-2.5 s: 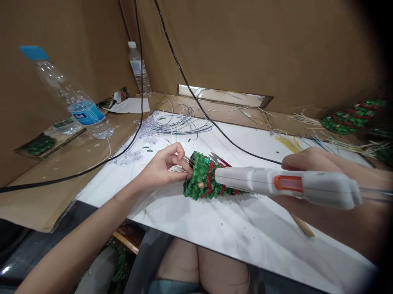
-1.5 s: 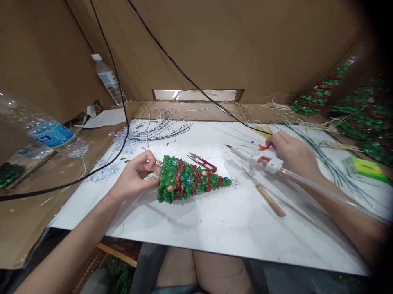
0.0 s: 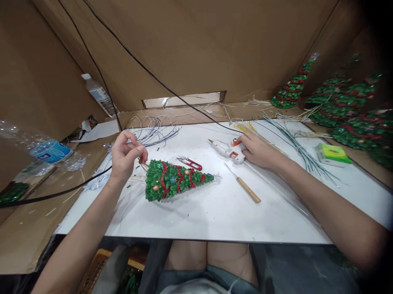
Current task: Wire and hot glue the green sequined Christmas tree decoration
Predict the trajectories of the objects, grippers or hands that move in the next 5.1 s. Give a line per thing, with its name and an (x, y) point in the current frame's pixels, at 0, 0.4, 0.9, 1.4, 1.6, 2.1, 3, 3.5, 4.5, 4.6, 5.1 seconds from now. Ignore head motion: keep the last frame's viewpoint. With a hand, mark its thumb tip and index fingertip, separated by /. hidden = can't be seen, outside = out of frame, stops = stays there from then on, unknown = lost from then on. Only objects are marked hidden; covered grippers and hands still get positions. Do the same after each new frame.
left hand: (145, 146)/(134, 145) (144, 151)/(134, 149) (152, 161)/(144, 155) (156, 164)/(147, 160) (157, 163)/(147, 160) (156, 162)/(149, 161) (157, 164)/(150, 160) (157, 162)/(149, 162) stops

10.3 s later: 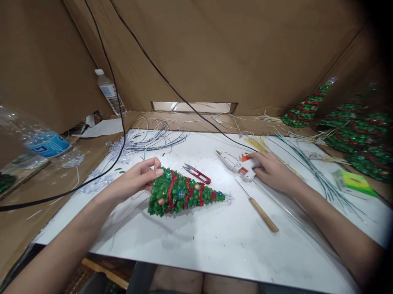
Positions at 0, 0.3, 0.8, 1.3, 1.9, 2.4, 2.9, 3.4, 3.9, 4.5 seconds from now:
green sequined Christmas tree: (179, 193) (179, 193) (179, 193) (179, 193) (178, 195) (178, 196) (179, 195) (177, 188) (173, 179) (172, 177)
left hand: (169, 170)/(156, 173) (168, 170)/(155, 173) (168, 169)/(158, 169) (167, 169)/(164, 165) (165, 172)/(165, 165) (162, 179)/(165, 166) (163, 184)/(165, 168) (159, 173)/(162, 161) (161, 158)/(162, 153) (163, 155)/(161, 151)
right hand: (255, 167)/(245, 159) (255, 168)/(245, 159) (255, 168)/(245, 159) (256, 167)/(245, 159) (255, 167)/(245, 159) (255, 167)/(245, 159) (255, 167)/(246, 159) (255, 168)/(245, 159) (256, 167)/(245, 159) (278, 156)/(268, 146)

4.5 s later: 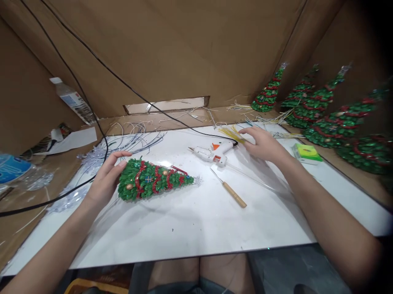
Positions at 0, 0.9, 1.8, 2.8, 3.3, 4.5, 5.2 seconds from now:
wooden-handled awl: (229, 189) (229, 189) (229, 189) (229, 189) (229, 189) (219, 178) (193, 187)
thin pale yellow wire: hidden hidden (270, 150) (315, 115) (187, 215) (143, 251) (147, 245)
left hand: (131, 159)/(131, 156) (131, 159)/(130, 156) (130, 160)/(129, 156) (112, 198)/(107, 200) (198, 218)/(200, 208) (182, 216)/(189, 217) (184, 216)/(188, 219)
right hand: (244, 142)/(237, 134) (262, 152)/(265, 154) (270, 153)/(268, 153) (337, 99)/(339, 105) (205, 204)/(205, 196) (217, 183)/(212, 180) (190, 188)/(191, 191)

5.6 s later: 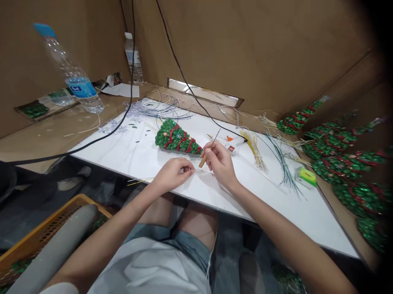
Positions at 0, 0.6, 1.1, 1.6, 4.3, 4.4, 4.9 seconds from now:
wooden-handled awl: (209, 150) (208, 155) (210, 151) (212, 149) (243, 131) (230, 142) (219, 162)
thin pale yellow wire: (161, 177) (159, 178) (159, 179) (159, 178) (159, 174) (159, 173) (193, 172)
right hand: (206, 148)/(205, 151) (205, 154)/(205, 155) (207, 153)/(207, 154) (207, 153)/(207, 152) (229, 131)/(221, 134) (214, 147)/(207, 147) (215, 160)/(209, 157)

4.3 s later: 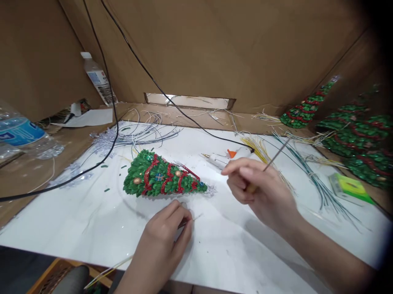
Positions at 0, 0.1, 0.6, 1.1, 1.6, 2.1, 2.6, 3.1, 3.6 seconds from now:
wooden-handled awl: (265, 169) (240, 179) (228, 207) (214, 211) (245, 198) (219, 195) (218, 203) (225, 217) (215, 209)
thin pale yellow wire: (138, 255) (137, 254) (194, 222) (192, 222) (190, 221) (140, 247) (138, 249) (137, 254) (137, 256)
right hand: (238, 169)/(225, 175) (216, 188)/(206, 187) (221, 201)/(212, 196) (220, 208)/(208, 197) (233, 187)/(216, 198) (202, 189)/(212, 213) (204, 195)/(208, 216) (205, 203)/(214, 228) (201, 201)/(210, 225)

